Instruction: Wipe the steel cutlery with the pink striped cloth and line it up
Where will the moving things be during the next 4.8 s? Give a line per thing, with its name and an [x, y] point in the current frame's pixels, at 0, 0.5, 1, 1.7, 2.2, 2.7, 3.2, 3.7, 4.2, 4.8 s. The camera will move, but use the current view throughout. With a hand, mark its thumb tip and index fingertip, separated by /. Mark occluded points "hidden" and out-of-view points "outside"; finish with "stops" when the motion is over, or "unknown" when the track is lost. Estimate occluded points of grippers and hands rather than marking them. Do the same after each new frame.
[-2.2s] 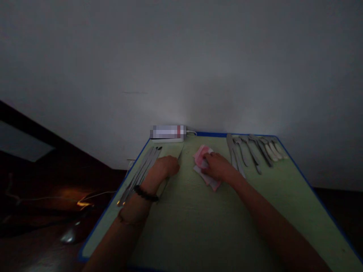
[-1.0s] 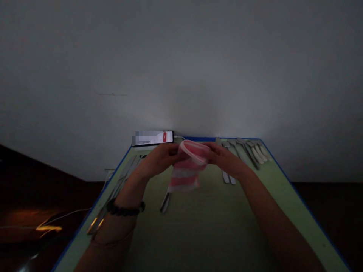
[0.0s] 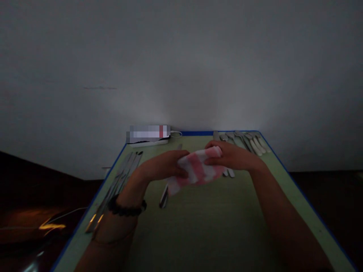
pink and white striped cloth: [196, 168] [200, 159] [203, 159] [189, 156] [192, 155] [189, 154] [199, 145] [187, 151] [184, 151] [180, 147]
steel table knife: [166, 192] [170, 176] [171, 165] [175, 161] [182, 160] [188, 162] [193, 164] [192, 156] [191, 153] [186, 150]
left hand: [187, 174]/[190, 167] [173, 177]/[165, 178] [177, 167]/[172, 170] [176, 160]/[184, 161] [181, 172]/[184, 152] [189, 168]/[187, 167] [189, 174]/[194, 168] [191, 171]/[193, 173] [185, 167]/[189, 173] [183, 161]/[186, 175]
right hand: [208, 164]/[208, 157] [208, 147]/[213, 151] [209, 149]/[213, 151] [195, 149]/[193, 149] [201, 144]/[193, 147] [193, 154]/[190, 155] [207, 141]/[203, 145] [196, 148]/[191, 149] [196, 146]/[189, 146] [187, 146]/[185, 148]

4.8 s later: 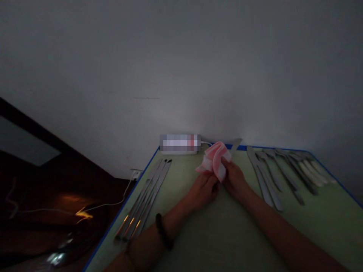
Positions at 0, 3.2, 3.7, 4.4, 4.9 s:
pink and white striped cloth: [214, 159] hidden hidden [214, 164] [236, 147]
steel table knife: [223, 164] [229, 181] [220, 178] [221, 176] [231, 178]
left hand: [218, 177]/[220, 194] [220, 198]/[223, 202] [218, 193]/[219, 194] [218, 192]/[219, 197] [222, 196]/[221, 204]

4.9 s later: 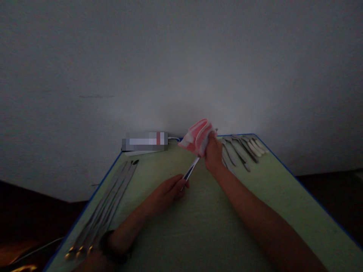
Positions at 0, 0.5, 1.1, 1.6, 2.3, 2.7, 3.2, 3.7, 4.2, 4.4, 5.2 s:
pink and white striped cloth: [197, 138] [209, 130] [194, 137] [210, 129] [184, 147] [208, 131] [184, 154] [188, 151] [180, 154] stops
steel table knife: [194, 165] [199, 161] [194, 160] [200, 161] [190, 161] [201, 160] [190, 165] [191, 166] [189, 156] stops
left hand: [186, 182]/[187, 190] [185, 183]/[187, 190] [186, 180]/[188, 188] [186, 183]/[187, 192] [185, 179]/[186, 186] [187, 182]/[189, 190] [187, 175]/[188, 183] [188, 181]/[189, 189] [185, 175]/[186, 183] [185, 175]/[184, 184] [183, 170]/[182, 187]
right hand: [213, 132]/[205, 142] [223, 128]/[212, 137] [210, 131]/[204, 144] [225, 123]/[216, 130] [200, 140]/[193, 151] [224, 129]/[213, 137] [195, 149]/[190, 159] [200, 147]/[191, 152] [185, 155]/[184, 158] [182, 157]/[183, 160] [183, 157]/[182, 161]

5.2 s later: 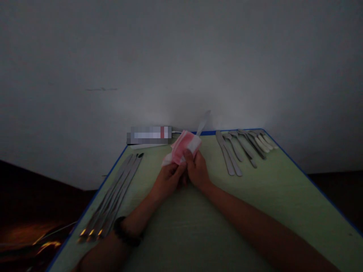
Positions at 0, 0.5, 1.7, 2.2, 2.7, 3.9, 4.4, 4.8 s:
pink and white striped cloth: [184, 148] [184, 148] [207, 137] [193, 145] [218, 128] [194, 137] [192, 140] [194, 141]
steel table knife: [192, 147] [191, 150] [198, 157] [192, 157] [204, 156] [193, 156] [192, 158] [196, 156]
left hand: [187, 164]/[186, 180] [188, 163]/[184, 177] [188, 170]/[182, 186] [187, 169]/[181, 185] [191, 177]/[185, 194] [188, 169]/[189, 178] [189, 170]/[187, 180] [190, 173]/[187, 184]
right hand: [187, 151]/[186, 155] [188, 150]/[185, 156] [214, 130]/[211, 143] [198, 142]/[195, 151] [224, 125]/[220, 140] [208, 132]/[203, 142] [205, 134]/[200, 140] unknown

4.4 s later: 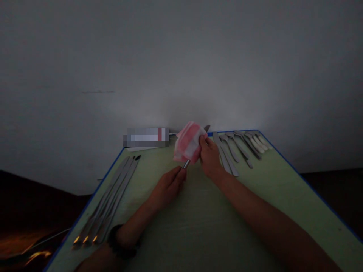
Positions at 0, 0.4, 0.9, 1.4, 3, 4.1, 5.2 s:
pink and white striped cloth: [189, 142] [191, 143] [192, 143] hidden [200, 141] [194, 141] [210, 143]
steel table knife: [189, 160] [194, 158] [189, 163] [189, 163] [191, 167] [188, 161] [185, 152]
left hand: [186, 172]/[185, 182] [187, 175]/[184, 186] [185, 171]/[184, 183] [185, 173]/[183, 186] [184, 181]/[181, 183] [182, 175]/[177, 191] [175, 168]/[173, 182]

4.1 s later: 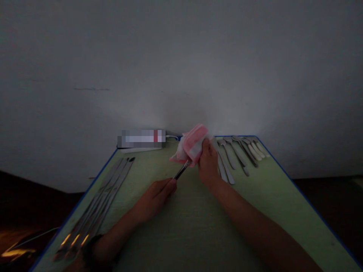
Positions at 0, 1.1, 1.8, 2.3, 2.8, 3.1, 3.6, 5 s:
pink and white striped cloth: [192, 145] [207, 148] [178, 165] stops
steel table knife: [184, 167] [181, 156] [203, 167] [217, 165] [214, 158] stops
left hand: [177, 181]/[172, 197] [170, 173]/[167, 188] [203, 178]/[205, 195] [225, 180]/[215, 189] [219, 166]/[214, 179] [219, 167]/[214, 180] [218, 164]/[214, 172] [218, 182]/[219, 170]
right hand: [207, 140]/[198, 148] [212, 140]/[210, 150] [201, 171]/[201, 180] [216, 166]/[217, 175] [224, 172]/[220, 166] [223, 173]/[220, 165] [225, 172]/[219, 165] [229, 171]/[221, 163]

